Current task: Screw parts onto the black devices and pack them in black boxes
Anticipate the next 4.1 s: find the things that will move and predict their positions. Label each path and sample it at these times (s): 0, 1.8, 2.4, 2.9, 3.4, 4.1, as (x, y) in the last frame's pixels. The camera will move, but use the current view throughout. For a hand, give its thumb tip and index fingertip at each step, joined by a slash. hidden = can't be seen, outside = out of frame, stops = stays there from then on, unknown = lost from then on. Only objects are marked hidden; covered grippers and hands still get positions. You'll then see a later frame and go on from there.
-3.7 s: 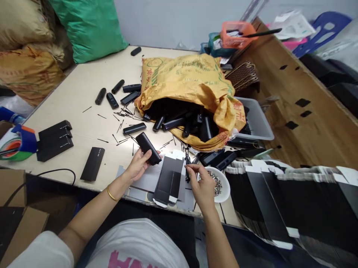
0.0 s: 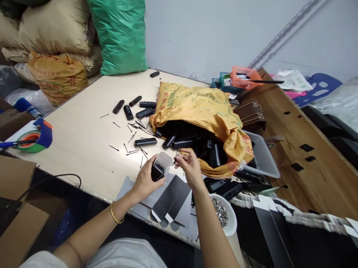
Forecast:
black oblong device: (145, 142) (148, 142) (144, 162) (141, 168) (155, 179) (153, 160)
black cardboard box: (159, 168) (98, 161) (98, 161) (98, 161) (98, 161) hidden
left hand: (163, 176)/(157, 154) (149, 147)/(153, 139) (140, 153)/(144, 153) (140, 160)/(142, 160) (152, 177)/(149, 165) (157, 157)/(153, 155)
right hand: (173, 156)/(174, 152) (206, 202)/(210, 208) (163, 175)/(163, 174) (156, 176)/(155, 177) (185, 183)/(186, 181) (209, 206)/(209, 208)

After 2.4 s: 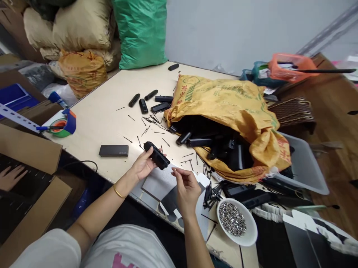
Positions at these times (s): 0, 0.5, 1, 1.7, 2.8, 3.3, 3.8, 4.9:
black oblong device: (157, 156) (153, 160) (166, 173) (166, 155) (168, 147) (168, 147) (168, 147) hidden
black cardboard box: (172, 201) (172, 201) (172, 201) (172, 201) (174, 190) (164, 188) (161, 201) (148, 163)
left hand: (153, 146)/(157, 147) (153, 153)/(155, 153) (164, 171)/(161, 159) (170, 152)/(166, 150) (188, 183)/(195, 192) (176, 174)/(173, 156) (174, 183)/(164, 160) (162, 175)/(160, 153)
right hand: (176, 171)/(176, 170) (168, 170)/(167, 171) (199, 182)/(200, 180) (226, 212)/(225, 214) (204, 178)/(208, 182) (180, 163)/(180, 162) (181, 172)/(177, 173) unknown

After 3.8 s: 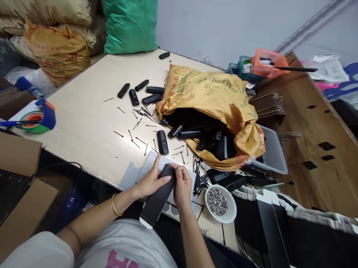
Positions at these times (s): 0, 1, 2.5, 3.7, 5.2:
black oblong device: (175, 131) (175, 131) (175, 131) (175, 131) (169, 166)
black cardboard box: (158, 196) (149, 159) (171, 161) (152, 159) (110, 153)
left hand: (170, 176)/(158, 154) (158, 170)/(155, 147) (173, 171)/(174, 151) (158, 162)/(154, 147) (170, 162)/(168, 158)

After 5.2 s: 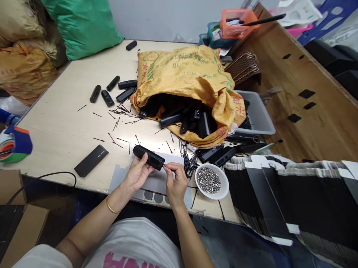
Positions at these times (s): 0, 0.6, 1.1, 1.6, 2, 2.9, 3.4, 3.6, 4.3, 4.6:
black oblong device: (149, 157) (144, 157) (140, 150) (120, 141) (140, 150) (148, 154) (146, 155) (146, 154) (146, 154) (142, 152)
bunch of flat black boxes: hidden hidden hidden hidden hidden (265, 189) (258, 199) (260, 201) (248, 186) (171, 186)
left hand: (148, 153)/(147, 150) (143, 151)/(143, 149) (139, 155)/(137, 146) (122, 137)/(121, 133) (144, 145)/(144, 143) (150, 151)/(142, 138) (149, 151)/(143, 139) (149, 151)/(142, 139) (150, 152)/(143, 137) (170, 168)/(167, 160)
right hand: (167, 166)/(165, 167) (161, 165)/(160, 164) (160, 162)/(160, 160) (201, 160)/(202, 159) (187, 162)/(190, 158) (254, 183)/(267, 176) (256, 186)/(268, 176) (257, 184)/(264, 181) (258, 182)/(261, 164) (169, 171)/(168, 165)

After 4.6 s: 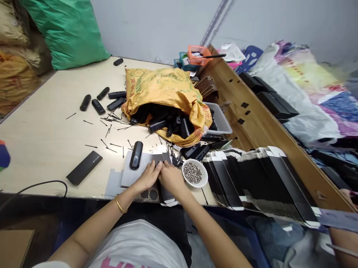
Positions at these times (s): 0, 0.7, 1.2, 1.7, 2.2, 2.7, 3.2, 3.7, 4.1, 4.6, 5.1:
black oblong device: (136, 155) (136, 155) (136, 155) (136, 155) (136, 155) (136, 155) (136, 151) (131, 132) (123, 131) (115, 146) hidden
black cardboard box: hidden (164, 170) (152, 176) (135, 172) (140, 173) (138, 179) (109, 152) (110, 148) (107, 150) (100, 151) (110, 143)
left hand: (163, 164)/(159, 159) (169, 167)/(168, 156) (160, 160)/(157, 148) (151, 157)/(140, 145) (154, 162)/(144, 146) (151, 166)/(143, 146) (121, 159)/(112, 148) (121, 158)/(115, 145) (120, 159)/(114, 147) (117, 157)/(108, 145) (136, 154)/(119, 136)
right hand: (162, 167)/(160, 163) (174, 147)/(179, 147) (167, 152)/(164, 145) (154, 150)/(156, 145) (160, 150)/(158, 148) (160, 154)/(160, 154) (137, 154)/(132, 153) (127, 126)/(137, 125) (131, 119)/(135, 124) (123, 133)/(126, 137) (144, 127)/(149, 120)

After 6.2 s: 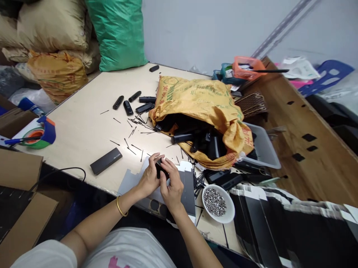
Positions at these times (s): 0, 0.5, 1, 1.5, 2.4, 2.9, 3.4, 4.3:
black oblong device: (182, 138) (182, 138) (182, 138) (181, 139) (164, 163) (165, 164) (159, 153) (158, 142)
black cardboard box: (161, 170) (146, 172) (111, 158) (111, 158) hidden hidden hidden hidden
left hand: (168, 174)/(160, 154) (153, 168)/(148, 154) (139, 154)/(134, 140) (179, 146)/(176, 137) (159, 155)/(165, 156) (159, 157)/(160, 155) (161, 151)/(155, 143) (183, 174)/(179, 157)
right hand: (164, 172)/(163, 163) (177, 175)/(176, 164) (200, 179)/(197, 176) (214, 201)/(213, 205) (182, 175)/(179, 177) (178, 178)/(177, 177) (186, 178)/(186, 170) (185, 167)/(183, 169)

